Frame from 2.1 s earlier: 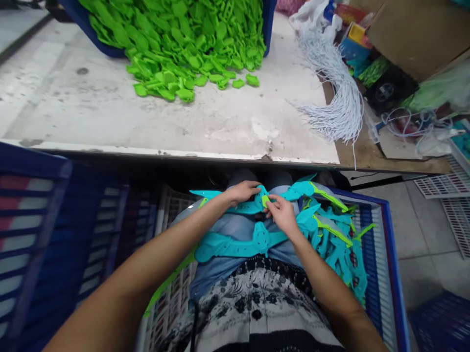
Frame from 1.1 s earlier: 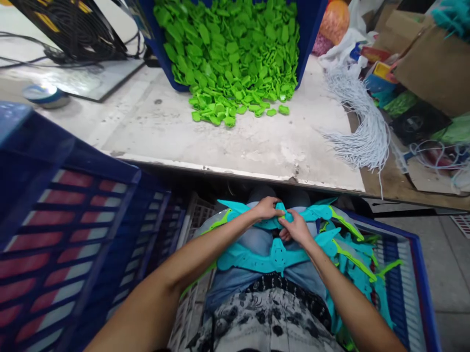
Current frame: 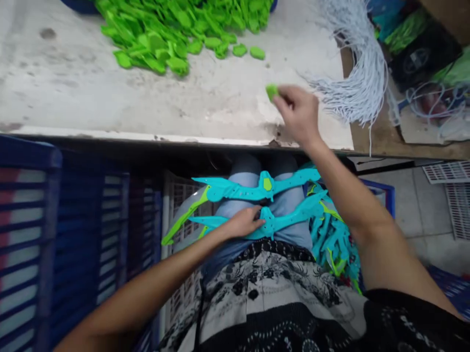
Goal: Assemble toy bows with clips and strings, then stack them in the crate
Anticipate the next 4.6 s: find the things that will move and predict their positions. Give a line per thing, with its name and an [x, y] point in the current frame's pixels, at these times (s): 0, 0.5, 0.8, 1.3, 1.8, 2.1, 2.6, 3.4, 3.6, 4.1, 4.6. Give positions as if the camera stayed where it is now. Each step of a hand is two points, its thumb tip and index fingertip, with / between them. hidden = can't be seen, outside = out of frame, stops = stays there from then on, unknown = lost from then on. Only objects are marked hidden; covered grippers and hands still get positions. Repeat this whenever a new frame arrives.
teal and green toy bow: [267, 224] [270, 225] [268, 224] [268, 221] [269, 224] [272, 221] [276, 221] [274, 220] [274, 219] [276, 224] [261, 224]
small green clip: [272, 92] [274, 224] [272, 224] [272, 224] [271, 224] [272, 217] hidden hidden hidden hidden [263, 222]
small green clip: [239, 50] [239, 50] [239, 50] [239, 50] [239, 50] [239, 48] [288, 169] [275, 229] [275, 228] [275, 233] hidden
white string: hidden hidden hidden hidden hidden hidden hidden hidden hidden [382, 140] [372, 130]
left hand: [265, 223]/[264, 213] [274, 216]/[266, 221] [279, 222]/[266, 222] [274, 219]/[267, 218] [263, 239]/[272, 216] [261, 233]/[271, 207] [276, 230]/[272, 228] [283, 226]/[269, 223] [283, 226]/[269, 222] [276, 233]/[274, 219] [257, 235]/[273, 229]
right hand: [273, 98]/[272, 102] [273, 225]/[273, 223] [271, 225]/[274, 220] [270, 225]/[271, 215] [277, 115]/[270, 114] [243, 44]/[239, 55] [289, 173]/[288, 173] [277, 228]/[279, 221] [276, 230]/[284, 213] [293, 227]/[289, 210] [368, 145]/[364, 144]

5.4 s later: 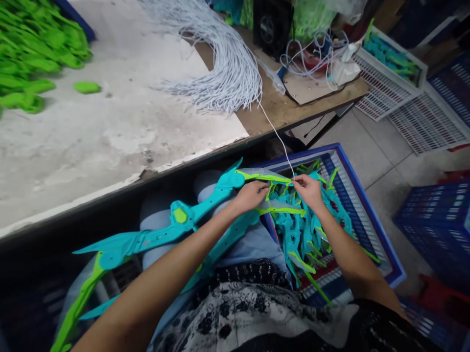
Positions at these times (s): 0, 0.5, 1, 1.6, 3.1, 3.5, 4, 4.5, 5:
teal and green toy bow: [206, 262] [206, 262] [206, 262] [206, 262] [195, 261] [197, 261] [206, 258] [210, 251] [219, 254]
small green clip: [199, 267] [199, 267] [199, 267] [199, 267] [196, 257] [199, 257] [204, 254] hidden hidden
white string: [278, 135] [274, 137] [274, 140] [195, 204] [210, 220] stops
white string: hidden hidden hidden hidden [281, 153] [276, 146] [229, 256] [219, 294] outside
left hand: [268, 189]/[272, 188] [270, 190]/[274, 188] [288, 189]/[283, 191] [96, 244]/[100, 248] [297, 228]/[300, 225] [309, 225]/[307, 228] [109, 305]/[100, 326] outside/[150, 344] outside
right hand: [294, 181]/[291, 181] [291, 184]/[287, 185] [284, 187]/[283, 184] [278, 171]/[278, 155] [311, 222]/[309, 223] [306, 224]/[304, 223] [305, 224]/[315, 203] [192, 282]/[179, 278] [192, 294]/[172, 280]

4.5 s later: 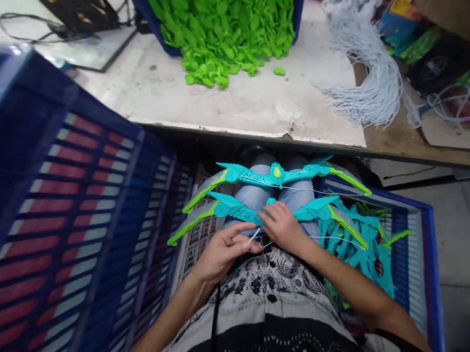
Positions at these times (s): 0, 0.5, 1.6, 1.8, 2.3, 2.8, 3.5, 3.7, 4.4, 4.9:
teal and green toy bow: [272, 213] [279, 220] [280, 219] [282, 224] [274, 245] [273, 243] [237, 210] [233, 210] [223, 211] [233, 206]
white string: [316, 238] [272, 245] [258, 234] [257, 239] [238, 268] [238, 253] [241, 257] [238, 259] [225, 254] [226, 249]
left hand: [253, 242]/[254, 234] [199, 217]/[202, 218] [183, 186]/[183, 185] [188, 190]/[179, 181] [171, 215]/[171, 208] [173, 206]/[174, 197] [144, 195]/[152, 197] [147, 198]/[159, 199] [143, 201]/[142, 209] [164, 209]/[170, 208]
right hand: [268, 222]/[261, 213] [268, 229]/[256, 211] [267, 228]/[259, 210] [267, 231]/[258, 213] [166, 211]/[162, 204] [173, 145]/[178, 152] [158, 192]/[160, 197] [152, 194]/[150, 199] [147, 205]/[135, 207] [163, 205]/[166, 211]

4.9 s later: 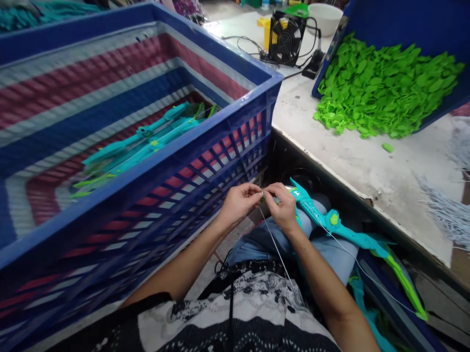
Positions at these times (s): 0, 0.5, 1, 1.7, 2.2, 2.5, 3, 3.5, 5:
teal and green toy bow: [333, 224] [333, 224] [333, 224] [333, 224] [341, 228] [333, 235] [330, 234] [329, 243] [308, 209]
teal and green toy bow: [300, 225] [317, 273] [310, 264] [319, 271] stops
white string: [356, 262] [356, 262] [361, 258] [367, 273] [380, 265] [353, 244] [345, 238] [341, 242] hidden
white string: [279, 254] [273, 269] [282, 281] [274, 263] stops
left hand: [265, 194]/[264, 194] [249, 212]/[248, 217] [249, 224]/[242, 224] [315, 215]/[315, 216] [322, 214]/[313, 217] [292, 180]/[287, 180] [287, 169]/[287, 171] [293, 173]/[285, 164] [273, 168]/[270, 170]
right hand: [266, 191]/[262, 196] [252, 210]/[248, 214] [292, 210]/[291, 210] [318, 224]/[317, 229] [314, 219]/[313, 204] [324, 231]/[317, 218] [323, 231]/[316, 219] [319, 234]/[314, 221] [270, 179]/[268, 181]

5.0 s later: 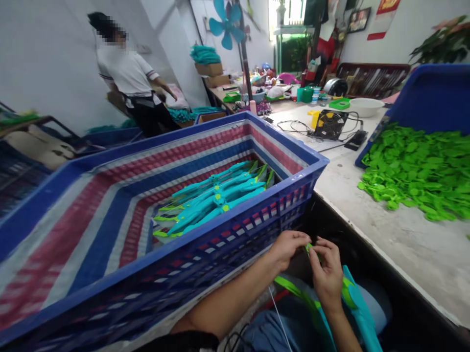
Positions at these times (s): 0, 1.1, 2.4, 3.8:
teal and green toy bow: [360, 313] outside outside outside
teal and green toy bow: [317, 315] [317, 315] [317, 315] outside
white string: hidden hidden [324, 322] [404, 306]
white string: [281, 321] [281, 321] [281, 321] [400, 310]
left hand: [316, 241]/[312, 239] [317, 245]/[310, 247] [312, 253]/[316, 257] [377, 349]/[395, 338]
right hand: [310, 250]/[308, 251] [314, 247]/[307, 236] [320, 250]/[315, 252] outside

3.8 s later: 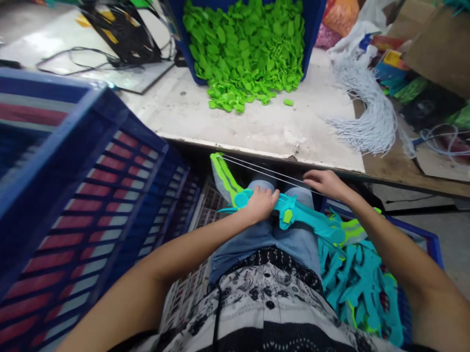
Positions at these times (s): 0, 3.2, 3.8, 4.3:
right hand: [304, 180]/[302, 180] [345, 242]/[343, 240] [348, 231]/[347, 224] [359, 242]/[355, 239]

